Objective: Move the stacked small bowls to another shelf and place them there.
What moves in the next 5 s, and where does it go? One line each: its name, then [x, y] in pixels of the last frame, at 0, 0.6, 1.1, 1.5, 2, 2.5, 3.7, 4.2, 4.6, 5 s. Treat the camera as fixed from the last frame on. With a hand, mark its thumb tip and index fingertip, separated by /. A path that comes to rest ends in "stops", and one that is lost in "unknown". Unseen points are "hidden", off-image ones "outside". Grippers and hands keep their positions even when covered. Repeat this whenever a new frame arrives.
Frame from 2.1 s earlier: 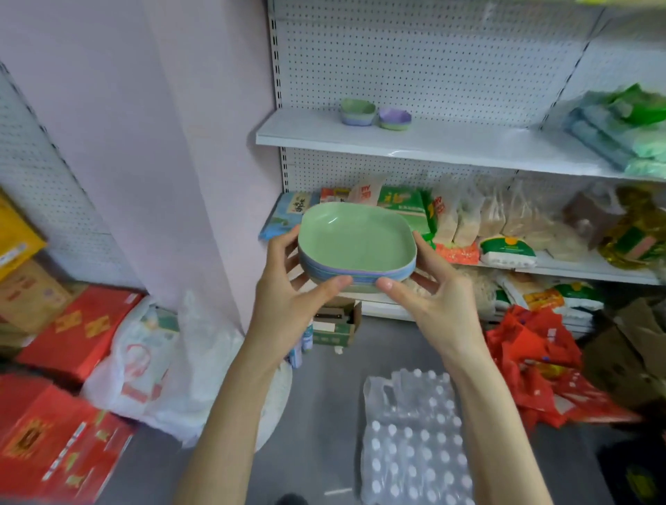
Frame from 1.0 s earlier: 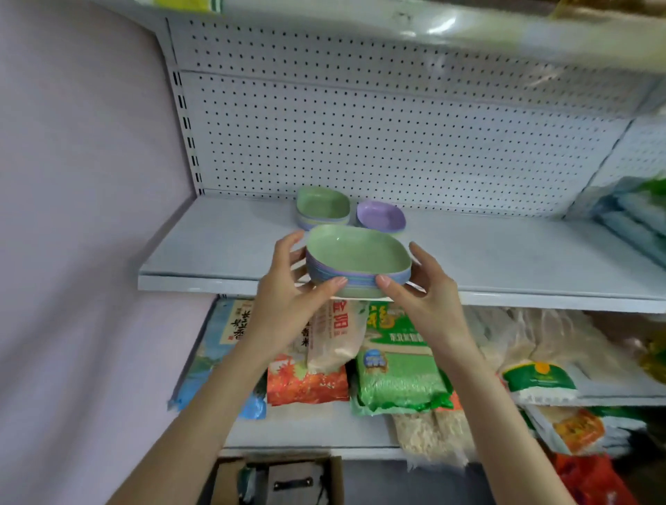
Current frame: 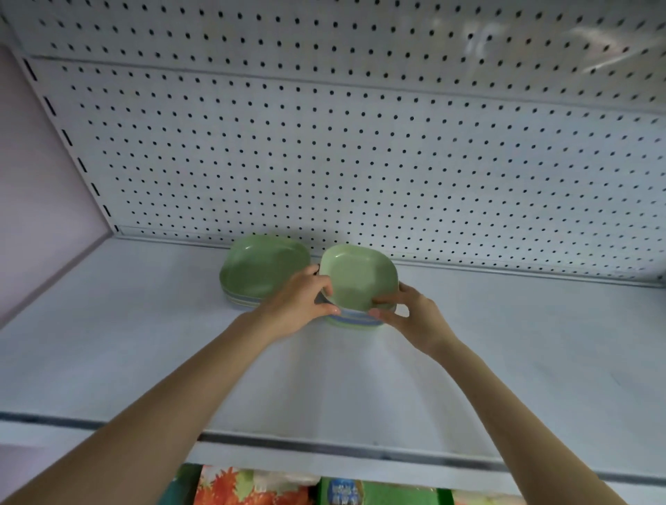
stack of green and blue bowls: [358, 281] [358, 278] [354, 306] [349, 351] [344, 356] stops
stack of purple and green bowls: [356, 322] [356, 322] [356, 346] [350, 400] hidden hidden hidden hidden hidden hidden
left hand: [340, 310]/[331, 299] [340, 309]/[330, 281] [337, 331]/[328, 294] [331, 384]/[315, 347] [315, 399]/[312, 329] unknown
right hand: [372, 313]/[373, 304] [356, 282]/[361, 246] [357, 305]/[367, 289] [357, 371]/[364, 319] [353, 391]/[365, 310] unknown

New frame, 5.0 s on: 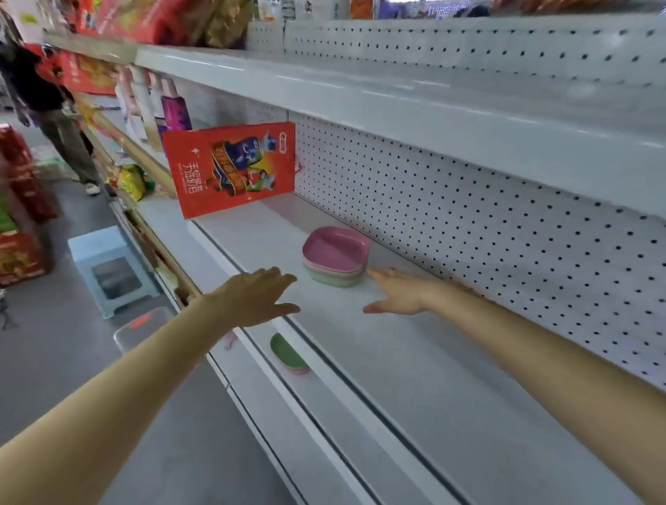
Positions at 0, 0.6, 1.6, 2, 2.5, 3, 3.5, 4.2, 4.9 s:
stack of bowls with pink top: [336, 255] [341, 260] [454, 355] outside hidden hidden hidden hidden hidden
left hand: [301, 304]/[298, 270] [312, 233]/[304, 227] [426, 315]/[425, 305] outside unknown
right hand: [361, 307]/[369, 264] [342, 241]/[356, 241] [476, 357]/[503, 338] unknown

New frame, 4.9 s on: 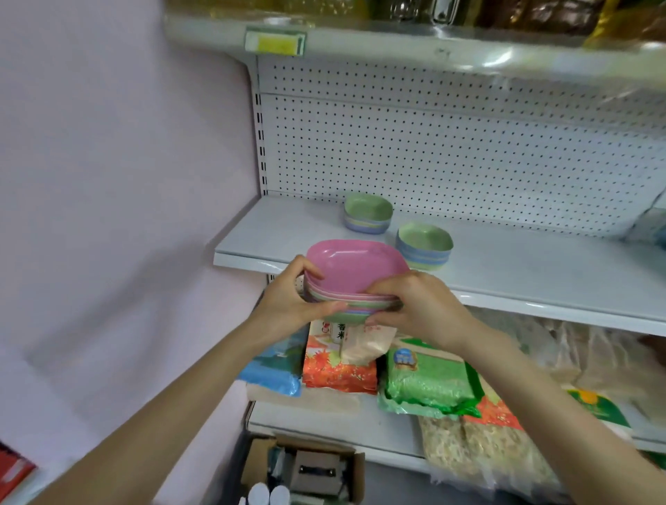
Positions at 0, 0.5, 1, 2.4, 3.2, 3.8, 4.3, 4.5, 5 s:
stack of green and lavender bowls: [367, 213] [367, 213] [367, 213] [374, 191] [366, 220] [367, 216] [372, 211] [380, 195] hidden
stack of bowls with pink top: [356, 278] [376, 230] [366, 230] [367, 239] [367, 239] [367, 239] [367, 239] hidden hidden
left hand: [346, 306]/[323, 278] [359, 214]/[352, 222] [348, 215]/[344, 226] [362, 168]/[365, 186] [360, 220]/[350, 210] [356, 242]/[351, 220] [351, 241]/[344, 209] [320, 243]/[312, 209] outside
right hand: [364, 321]/[355, 300] [370, 252]/[370, 248] [360, 254]/[357, 252] [389, 188]/[388, 196] [374, 243]/[373, 228] [373, 244]/[379, 231] [379, 246]/[379, 224] [346, 245]/[336, 208] outside

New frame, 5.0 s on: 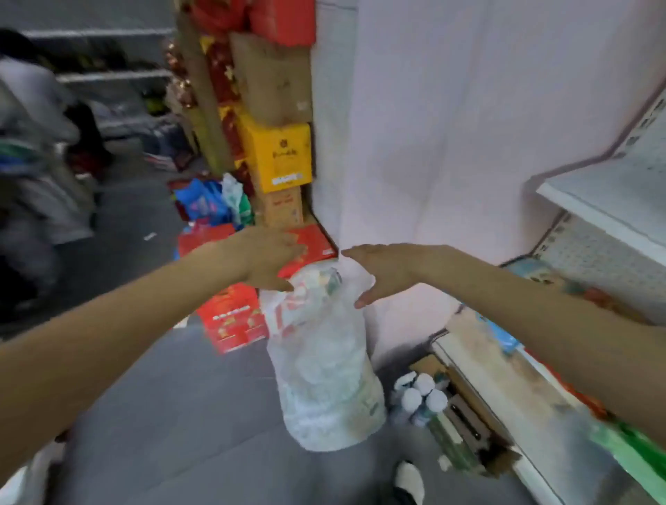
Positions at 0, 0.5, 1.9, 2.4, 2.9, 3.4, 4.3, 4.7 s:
left hand: [295, 284]/[310, 240] outside unknown
right hand: [351, 305]/[339, 246] outside unknown

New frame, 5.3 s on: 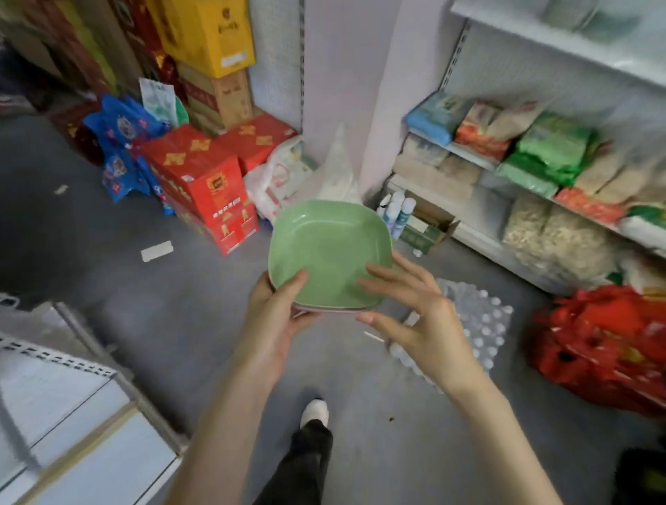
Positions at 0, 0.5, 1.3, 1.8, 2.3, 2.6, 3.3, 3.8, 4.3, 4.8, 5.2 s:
stack of green and pink bowls: [331, 256] [497, 97] outside outside outside outside outside outside hidden hidden hidden
left hand: [305, 274]/[305, 259] [469, 113]/[468, 117] outside outside outside outside outside outside [321, 46]/[299, 5] [195, 273]/[89, 244] outside
right hand: [356, 317]/[357, 275] [499, 142]/[496, 139] [556, 8]/[552, 20] outside outside outside outside [534, 4]/outside [358, 48]/[321, 6] [247, 216]/[139, 205] [73, 430]/outside

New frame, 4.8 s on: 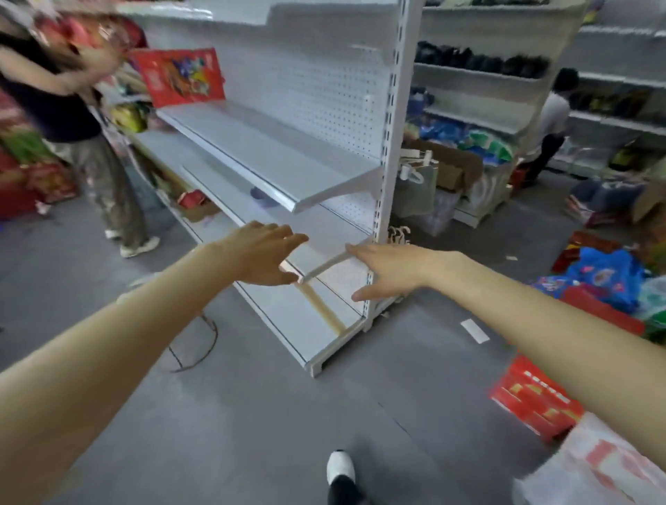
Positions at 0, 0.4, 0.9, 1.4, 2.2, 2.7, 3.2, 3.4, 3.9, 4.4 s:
stack of purple bowls: [260, 196] [260, 196] [260, 196] [260, 196] [260, 196] [260, 196] [258, 197] [248, 204] [225, 225] [223, 275]
left hand: [302, 272]/[312, 228] [208, 242]/[212, 206] [134, 227]/[136, 203] [118, 196]/[128, 177] [185, 210]/[193, 200] [226, 194]/[232, 189] [242, 189]/[246, 195] [234, 197]/[234, 197] [213, 220]/[217, 223] [200, 265]/[215, 261]
right hand: [351, 296]/[343, 241] [247, 252]/[233, 210] [192, 235]/[185, 206] [162, 209]/[170, 189] [213, 212]/[235, 209] [243, 202]/[257, 206] [254, 201]/[257, 199] [241, 207]/[247, 203] [219, 227]/[225, 213] [191, 283]/[212, 278]

